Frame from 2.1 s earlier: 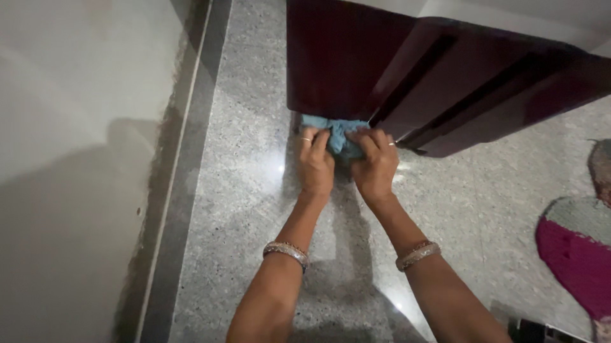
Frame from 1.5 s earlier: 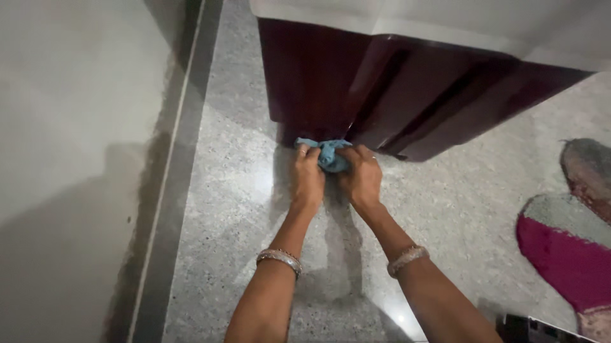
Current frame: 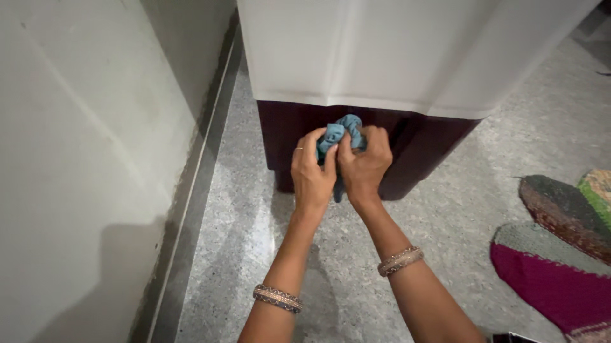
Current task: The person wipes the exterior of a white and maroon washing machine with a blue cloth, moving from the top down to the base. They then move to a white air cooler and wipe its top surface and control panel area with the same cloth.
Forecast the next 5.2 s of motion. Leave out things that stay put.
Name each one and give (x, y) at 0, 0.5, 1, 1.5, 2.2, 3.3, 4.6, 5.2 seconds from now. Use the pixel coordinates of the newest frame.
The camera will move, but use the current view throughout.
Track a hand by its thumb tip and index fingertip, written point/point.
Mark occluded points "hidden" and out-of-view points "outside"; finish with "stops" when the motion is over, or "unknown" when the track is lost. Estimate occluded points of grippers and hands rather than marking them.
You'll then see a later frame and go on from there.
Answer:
blue cloth: (342, 134) (343, 127) (340, 129) (340, 123) (331, 145) (330, 160) (321, 185) (324, 187)
left hand: (334, 143)/(325, 126) (333, 142)/(325, 119) (331, 137)/(330, 119) (332, 135)/(332, 121) (325, 151)/(327, 139) (325, 166)/(327, 154) (317, 191)/(320, 182) (320, 193)/(321, 187)
right hand: (347, 131)/(357, 130) (352, 119)/(360, 125) (344, 128)/(355, 121) (341, 131)/(354, 118) (334, 149)/(343, 136) (333, 161)/(341, 149) (325, 189)/(330, 179) (327, 191)/(331, 182)

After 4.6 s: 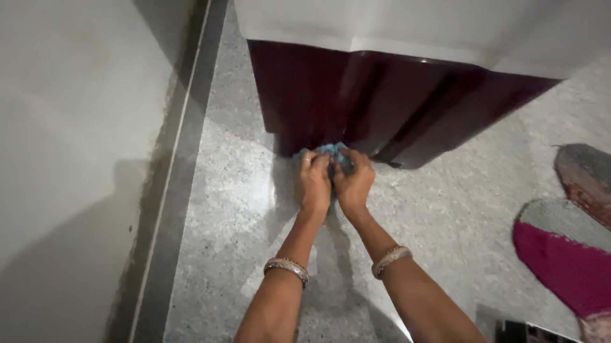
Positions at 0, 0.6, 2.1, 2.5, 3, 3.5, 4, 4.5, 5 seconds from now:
blue cloth: (331, 154) (334, 156) (418, 82) (409, 104) (403, 107) (399, 110) (392, 110) (389, 120) (384, 127)
left hand: (326, 161)/(330, 150) (330, 162)/(331, 156) (405, 101)/(412, 83) (398, 118)/(405, 101) (391, 122)/(398, 104) (388, 124)/(393, 107) (382, 126)/(388, 110) (380, 131)/(385, 118) (376, 140)/(382, 126)
right hand: (337, 160)/(343, 148) (338, 162)/(344, 150) (427, 99)/(450, 79) (417, 118)/(435, 99) (411, 122)/(428, 106) (407, 119)/(423, 105) (401, 121)/(415, 109) (396, 132)/(411, 117) (391, 139)/(404, 125)

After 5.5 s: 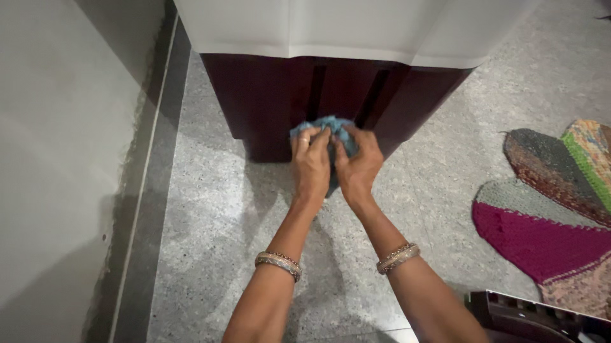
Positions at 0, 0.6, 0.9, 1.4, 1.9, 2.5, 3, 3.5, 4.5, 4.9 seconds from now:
blue cloth: (330, 131) (322, 150) (324, 145) (320, 155) (320, 158) (370, 128) (387, 90) (386, 92) (374, 111) (376, 108)
left hand: (328, 143)/(329, 129) (318, 156)/(321, 148) (317, 154)/(319, 145) (315, 162)/(318, 155) (314, 166)/(318, 158) (365, 142)/(350, 119) (378, 111)/(370, 86) (378, 105)/(377, 82) (365, 121)/(365, 102) (366, 123)/(367, 103)
right hand: (336, 138)/(345, 126) (330, 157)/(334, 146) (330, 155)/(335, 145) (324, 159)/(331, 152) (326, 161)/(332, 153) (382, 138)/(388, 120) (391, 97)/(408, 78) (393, 97)/(403, 89) (380, 114)/(389, 104) (381, 114)/(389, 106)

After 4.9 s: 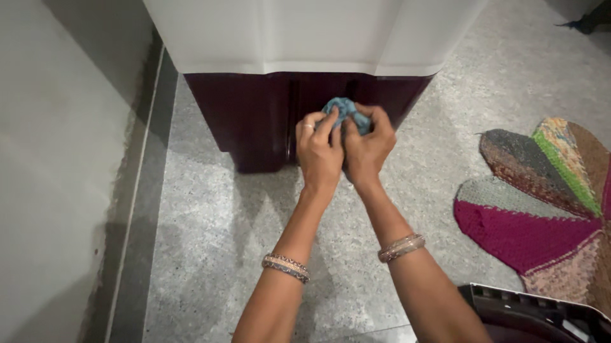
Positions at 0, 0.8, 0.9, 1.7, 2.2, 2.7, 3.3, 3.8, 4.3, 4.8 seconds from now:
blue cloth: (345, 113) (334, 140) (335, 133) (328, 154) (322, 156) (322, 164) (364, 136) (379, 95) (388, 95) (389, 104)
left hand: (337, 128)/(336, 109) (331, 149)/(330, 135) (331, 147)/(329, 132) (324, 162)/(324, 152) (320, 165)/(320, 156) (318, 172)/(318, 163) (360, 148)/(360, 135) (371, 105)/(373, 87) (375, 109)/(377, 92) (380, 113)/(385, 96)
right hand: (350, 119)/(356, 111) (341, 141)/(346, 134) (342, 137)/(346, 131) (333, 155)/(338, 147) (329, 160)/(333, 153) (327, 168)/(331, 159) (372, 143)/(382, 131) (382, 100)/(404, 80) (391, 103)/(408, 83) (392, 110)/(408, 93)

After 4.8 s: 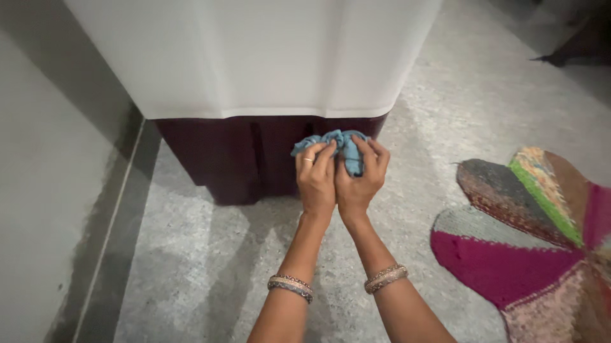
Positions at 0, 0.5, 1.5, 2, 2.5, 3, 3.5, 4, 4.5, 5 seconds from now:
blue cloth: (338, 147) (348, 156) (368, 153) (355, 155) (348, 159) (348, 155) (346, 161) (346, 165) (346, 168) (345, 173)
left hand: (332, 154)/(334, 139) (341, 160)/(345, 148) (369, 163)/(375, 149) (350, 161)/(356, 150) (340, 166)/(347, 156) (344, 163)/(348, 153) (340, 168)/(346, 158) (341, 173)/(345, 164) (342, 176)/(346, 167) (340, 181)/(345, 173)
right hand: (342, 152)/(353, 137) (353, 161)/(363, 145) (381, 155)/(386, 139) (366, 162)/(374, 144) (356, 167)/(362, 150) (356, 167)/(364, 151) (353, 171)/(361, 157) (353, 175)/(361, 163) (354, 178)/(361, 165) (354, 183)/(360, 172)

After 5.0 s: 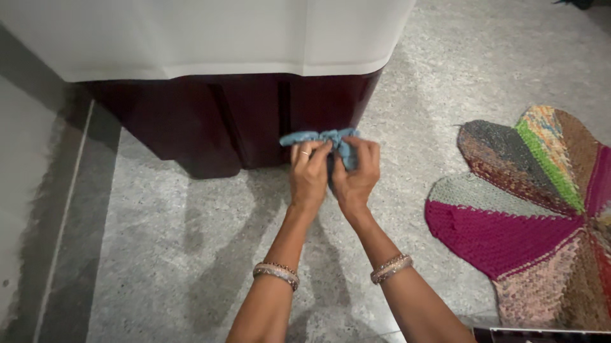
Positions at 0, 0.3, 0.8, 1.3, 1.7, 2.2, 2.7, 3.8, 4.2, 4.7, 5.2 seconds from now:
blue cloth: (330, 143) (329, 151) (328, 158) (326, 164) (327, 163) (327, 163) (332, 164) (410, 115) outside outside hidden
left hand: (324, 152)/(330, 143) (324, 156)/(329, 148) (324, 161)/(328, 155) (320, 169)/(322, 162) (321, 169)/(323, 162) (321, 169)/(324, 162) (329, 170)/(333, 164) (402, 127)/(408, 117) outside outside unknown
right hand: (340, 155)/(347, 141) (338, 159)/(344, 145) (338, 163)/(342, 149) (333, 168)/(339, 157) (335, 167)/(340, 156) (337, 166)/(342, 157) (343, 164)/(348, 156) (418, 119)/(426, 105) outside outside unknown

